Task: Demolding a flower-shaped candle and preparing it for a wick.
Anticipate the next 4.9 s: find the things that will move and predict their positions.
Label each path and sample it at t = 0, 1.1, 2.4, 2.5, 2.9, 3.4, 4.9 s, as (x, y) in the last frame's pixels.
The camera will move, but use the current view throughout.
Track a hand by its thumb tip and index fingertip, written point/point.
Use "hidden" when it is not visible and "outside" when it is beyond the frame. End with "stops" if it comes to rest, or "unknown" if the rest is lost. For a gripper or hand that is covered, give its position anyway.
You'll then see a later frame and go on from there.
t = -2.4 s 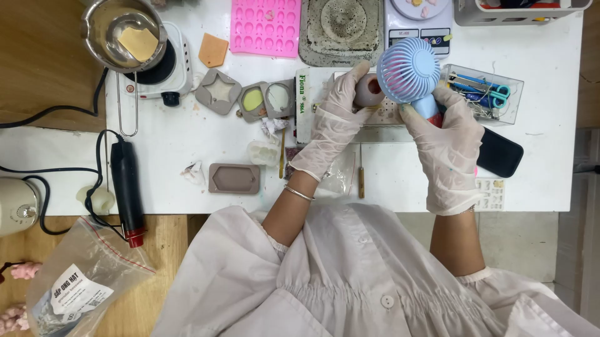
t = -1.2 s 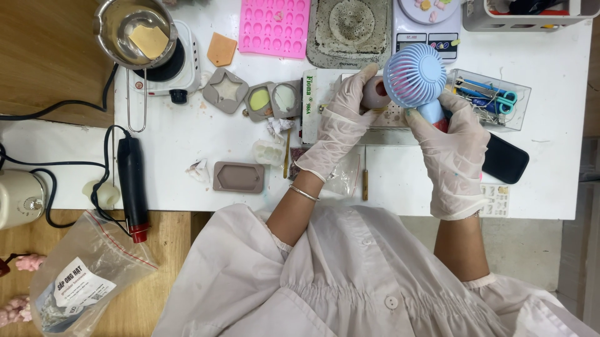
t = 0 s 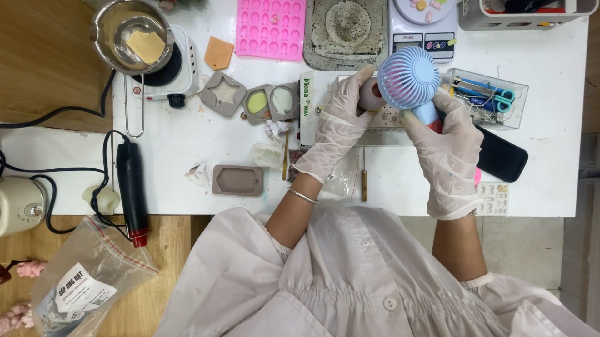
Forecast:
blue and red handheld fan: (412, 86) (414, 89) (418, 88) (411, 91) (415, 90) (415, 91) (418, 110)
left hand: (374, 109)/(368, 67) (374, 109)/(370, 69) (374, 110)/(372, 67) (374, 109)/(372, 67) (374, 111)/(371, 68) (373, 112)/(371, 69) (362, 142)/(358, 102)
right hand: (405, 114)/(434, 95) (405, 115)/(434, 95) (407, 115)/(439, 96) (401, 120)/(431, 101) (407, 116)/(434, 97) (405, 119)/(435, 100) (408, 143)/(443, 119)

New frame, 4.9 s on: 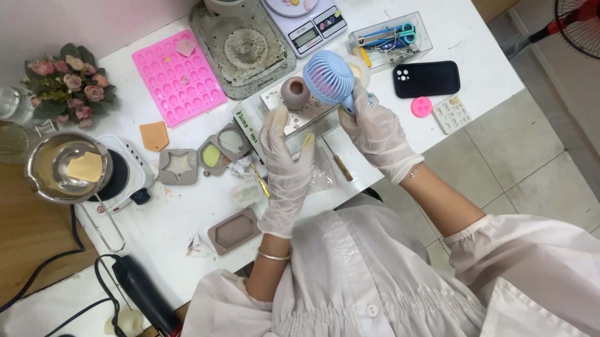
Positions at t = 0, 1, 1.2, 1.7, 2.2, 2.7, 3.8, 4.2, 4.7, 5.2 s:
blue and red handheld fan: (333, 82) (369, 49) (396, 94) (384, 128) (391, 134) stops
translucent white silicone flower mold: (357, 71) (357, 71) (357, 71) (368, 80) (363, 79) (361, 77) (360, 77) (359, 77) (357, 78) (355, 81)
left hand: (309, 137)/(282, 110) (368, 132)/(337, 109) (384, 117)/(338, 89) (379, 92)/(343, 64) (380, 90)/(339, 63) (376, 87)/(339, 61) (380, 89)/(333, 62) (376, 89)/(331, 59) (365, 98)/(327, 61) (372, 93)/(325, 62)
right hand: (345, 111)/(357, 76) (388, 73)/(391, 59) (402, 103)/(404, 111) (388, 134)/(396, 142) (378, 68)/(368, 78) (375, 68)/(368, 86) (359, 60)/(352, 61) (354, 61)/(352, 63) stops

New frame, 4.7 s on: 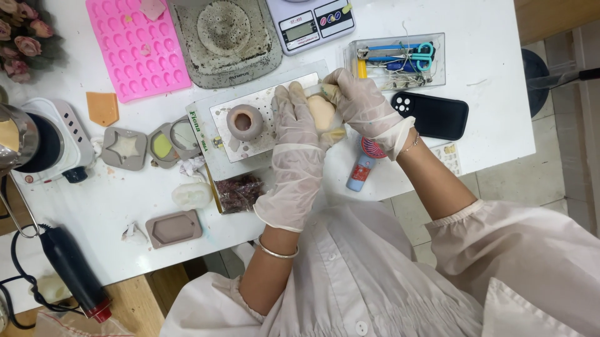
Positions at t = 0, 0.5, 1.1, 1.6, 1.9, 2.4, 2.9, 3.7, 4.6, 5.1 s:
translucent white silicone flower mold: (322, 113) (320, 114) (320, 114) (321, 111) (322, 111) (324, 112) (326, 109) (348, 127) (360, 211) (350, 215)
cream flower-shaped candle: (321, 112) (319, 114) (319, 112) (319, 110) (320, 109) (323, 109) (325, 106) (348, 128) (362, 221) (350, 225)
left hand: (330, 133)/(291, 85) (338, 131)/(290, 84) (340, 136)/(290, 84) (337, 133)/(292, 82) (339, 133)/(293, 82) (342, 137)/(294, 83) (342, 129)/(296, 80) (367, 147)/(322, 87) (325, 186)/(332, 157) (317, 190)/(319, 176)
right hand: (323, 89)/(326, 84) (327, 89)/(327, 82) (329, 91)/(322, 90) (330, 89)/(324, 85) (336, 98)/(326, 87) (344, 106)/(326, 94) (344, 101)/(325, 88) (363, 117)/(348, 100) (386, 198)/(377, 179) (378, 206)/(368, 192)

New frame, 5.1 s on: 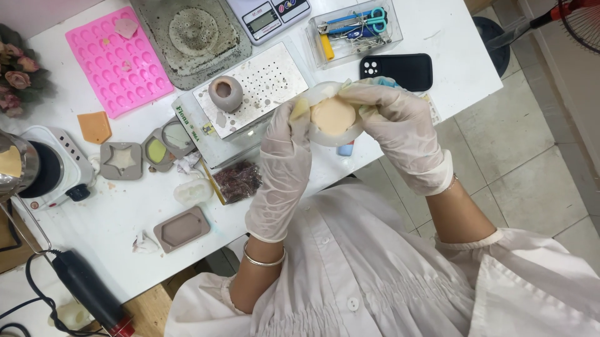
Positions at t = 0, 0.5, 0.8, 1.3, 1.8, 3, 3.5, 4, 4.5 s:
cream flower-shaped candle: (333, 116) (330, 117) (330, 117) (331, 118) (332, 121) (338, 119) (340, 119) (343, 117) (346, 118)
left hand: (304, 123)/(303, 108) (298, 117)/(292, 106) (293, 118)/(289, 107) (292, 112)/(306, 114) (294, 113)/(307, 114) (300, 116)/(310, 111) (304, 118)/(314, 111) (307, 121)/(316, 109) (316, 125)/(317, 97)
right hand: (359, 109)/(346, 94) (358, 110)/(346, 94) (358, 111)/(344, 91) (359, 116)/(347, 90) (359, 125)/(347, 94) (358, 128)/(347, 89) (361, 123)/(351, 89) (363, 116)/(355, 89) (359, 107)/(352, 82)

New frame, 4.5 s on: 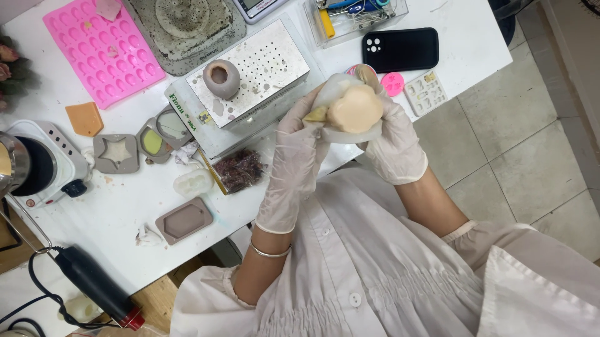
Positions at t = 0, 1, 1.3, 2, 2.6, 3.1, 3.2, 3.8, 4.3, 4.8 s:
translucent white silicone flower mold: (351, 111) (356, 105) (349, 106) (348, 110) (353, 111) (359, 111) (360, 111) (352, 110) (352, 103) (353, 99)
cream flower-shaped candle: (356, 109) (359, 97) (346, 84) (346, 91) (348, 97) (358, 98) (362, 101) (348, 99) (346, 96) (349, 93)
left hand: (326, 117)/(325, 86) (333, 117)/(317, 89) (312, 112)/(310, 94) (312, 117)/(315, 98) (317, 120)/(317, 100) (331, 125)/(328, 102) (337, 130)/(332, 106) (330, 125)/(322, 94) (321, 112)/(322, 89) (303, 105)/(328, 81)
right hand: (370, 96)/(362, 68) (374, 72)/(359, 63) (369, 89)/(358, 64) (371, 94)/(360, 64) (374, 94)/(365, 59) (378, 94)/(363, 64) (380, 89)/(363, 64) (374, 94)/(361, 62) (371, 93)/(365, 57) (369, 93)/(368, 56)

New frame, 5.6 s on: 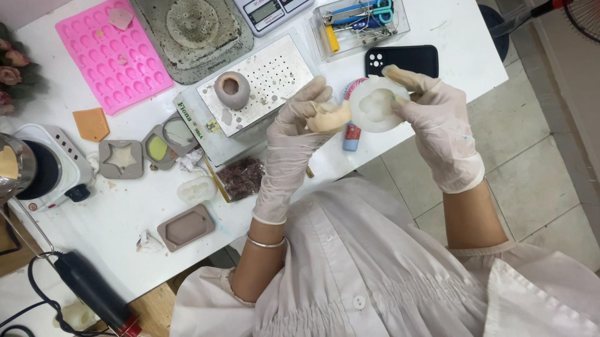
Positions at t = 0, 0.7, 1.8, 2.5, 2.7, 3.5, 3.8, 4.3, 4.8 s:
blue and red handheld fan: (353, 114) (353, 114) (353, 114) (353, 114) (353, 114) (356, 116) (347, 111) (364, 128) (365, 105)
translucent white silicone flower mold: (379, 104) (383, 132) hidden hidden hidden (383, 128) (383, 128) (383, 128) hidden
cream flower-shaped candle: (328, 117) (338, 126) (346, 100) (298, 85) (290, 87) stops
left hand: (334, 126)/(322, 111) (345, 130)/(328, 117) (305, 119)/(290, 84) (284, 118)/(271, 94) (285, 120)/(265, 96) (267, 186)/(265, 175) (271, 188)/(273, 179) (270, 192)/(273, 185) (267, 196)/(270, 188)
right hand: (390, 103)/(392, 69) (390, 139)/(392, 131) (363, 96)/(349, 78) (306, 99)/(298, 67) (303, 109)/(291, 73) (340, 135)/(369, 128) (350, 137)/(366, 116) (356, 148)/(353, 137) (362, 123)/(359, 118)

